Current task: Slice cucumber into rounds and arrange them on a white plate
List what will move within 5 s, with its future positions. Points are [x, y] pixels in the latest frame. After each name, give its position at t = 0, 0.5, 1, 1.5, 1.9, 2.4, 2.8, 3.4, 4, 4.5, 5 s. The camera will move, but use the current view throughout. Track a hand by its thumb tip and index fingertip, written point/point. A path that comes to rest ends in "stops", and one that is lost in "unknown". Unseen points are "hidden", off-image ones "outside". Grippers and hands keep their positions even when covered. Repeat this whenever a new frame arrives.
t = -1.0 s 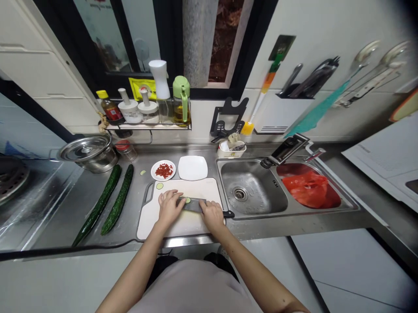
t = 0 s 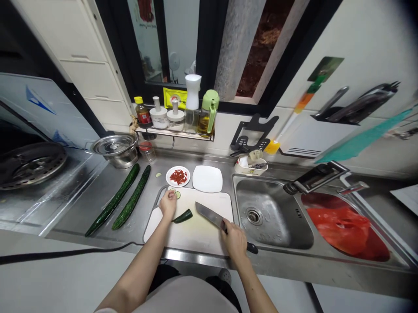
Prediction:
kitchen knife with black handle: [220, 223] [218, 222] [217, 221] [217, 220] [211, 214] [201, 218] [197, 218] [196, 221] [199, 224] [192, 214] [193, 216]
left hand: [175, 194]/[174, 192] [173, 191]/[172, 189] [174, 192]/[174, 191] [172, 193]/[171, 190] [188, 218]/[187, 212] [187, 219]/[189, 213] stops
right hand: [225, 230]/[223, 220] [223, 229]/[220, 221] [221, 227]/[219, 221] [220, 223]/[219, 220] [215, 221]/[214, 219] [205, 225]/[205, 227] [203, 227]/[202, 228] [202, 229]/[202, 229] [205, 233]/[204, 232] [199, 222]/[198, 222] [201, 225]/[199, 224]

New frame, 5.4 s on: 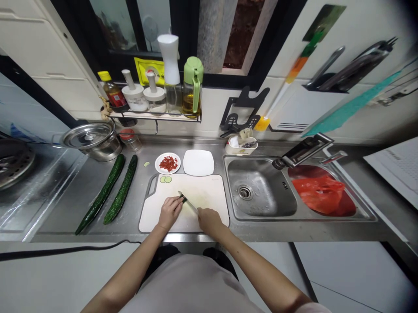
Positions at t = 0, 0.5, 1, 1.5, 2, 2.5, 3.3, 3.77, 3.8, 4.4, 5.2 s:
kitchen knife with black handle: [193, 208] [186, 200] [185, 198] [191, 206] [189, 204] [184, 199] [188, 203] [185, 199] [185, 199] [198, 203] [207, 206]
left hand: [181, 204]/[184, 199] [181, 204]/[184, 199] [181, 204]/[184, 199] [181, 204]/[184, 199] [181, 203]/[184, 199] [181, 204]/[184, 199] [181, 204]/[184, 199] [181, 204]/[184, 199] [181, 204]/[184, 199] [183, 205]/[183, 197] [188, 196]/[187, 190]
right hand: [201, 215]/[199, 215] [195, 207]/[193, 208] [194, 207]/[191, 207] [198, 212]/[196, 213] [197, 211]/[194, 211] [194, 208]/[191, 207] [194, 209]/[194, 210] [191, 206]/[191, 205] [192, 206]/[191, 206] [204, 210]/[203, 210] [207, 211]/[207, 198]

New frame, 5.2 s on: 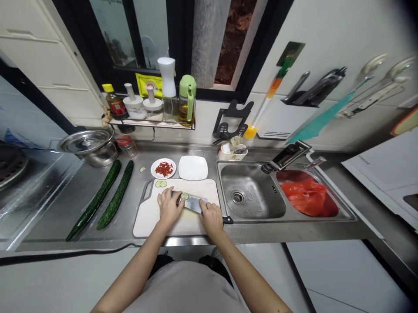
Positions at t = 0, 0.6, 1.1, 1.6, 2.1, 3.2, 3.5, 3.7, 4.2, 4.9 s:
kitchen knife with black handle: [201, 208] [203, 205] [206, 204] [206, 204] [205, 204] [192, 204] [188, 206] [187, 206] [186, 207] [186, 211]
short cut cucumber piece: [178, 200] [177, 197] [172, 206] [172, 206] [172, 206] [173, 206] stops
round cucumber slice: [185, 197] [184, 193] [162, 183] [166, 183] stops
left hand: [183, 198]/[182, 193] [181, 193]/[181, 193] [165, 185]/[164, 183] [165, 183]/[163, 183] [166, 184]/[163, 183] [176, 206]/[178, 201] stops
right hand: [201, 212]/[201, 200] [205, 210]/[203, 199] [210, 210]/[209, 200] [210, 210]/[209, 201] [208, 207]/[207, 203] [196, 209]/[196, 211] [192, 211]/[193, 213] [192, 212]/[192, 213] [190, 213]/[190, 213] [192, 219]/[191, 218]

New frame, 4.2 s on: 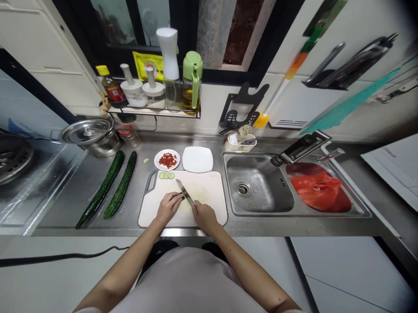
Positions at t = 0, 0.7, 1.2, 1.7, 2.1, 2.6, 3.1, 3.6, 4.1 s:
right hand: [195, 206]/[195, 206] [196, 212]/[196, 211] [199, 215]/[197, 213] [194, 207]/[192, 207] [199, 215]/[197, 214] [196, 210]/[194, 210] [194, 208]/[192, 208] [197, 212]/[195, 212] [194, 210]/[193, 210]

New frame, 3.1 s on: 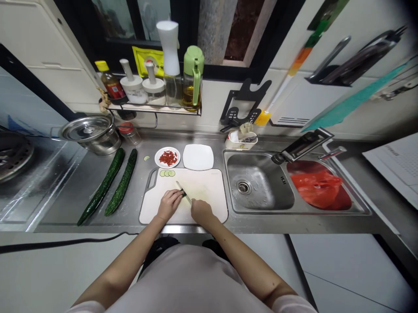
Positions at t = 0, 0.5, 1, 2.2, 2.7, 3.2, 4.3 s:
kitchen knife with black handle: [187, 198] [191, 202] [189, 200] [191, 203] [188, 198] [185, 192] [206, 199]
left hand: [180, 196]/[184, 192] [180, 196]/[183, 192] [180, 196]/[184, 192] [180, 197]/[184, 192] [181, 197]/[184, 192] [181, 197]/[184, 193] [188, 188]/[188, 184]
right hand: [195, 206]/[193, 206] [197, 210]/[195, 209] [195, 207]/[193, 207] [198, 211]/[196, 211] [195, 206]/[193, 205] [192, 200]/[190, 199] [206, 205]/[205, 192]

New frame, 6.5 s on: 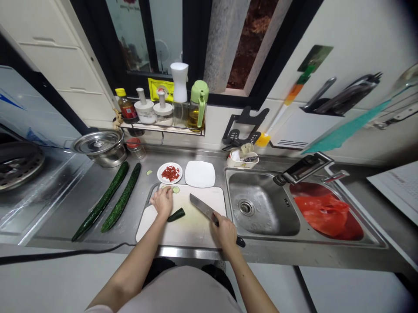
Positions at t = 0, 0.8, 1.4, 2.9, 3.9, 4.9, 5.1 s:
kitchen knife with black handle: [212, 216] [204, 218] [192, 218] [194, 228] [185, 213] [187, 218] [186, 216]
left hand: [171, 189]/[171, 188] [177, 215]/[179, 212] [178, 215]/[182, 210] stops
right hand: [215, 222]/[214, 213] [208, 221]/[207, 216] [196, 224]/[195, 223] [201, 237]/[199, 236] [192, 223]/[190, 222] stops

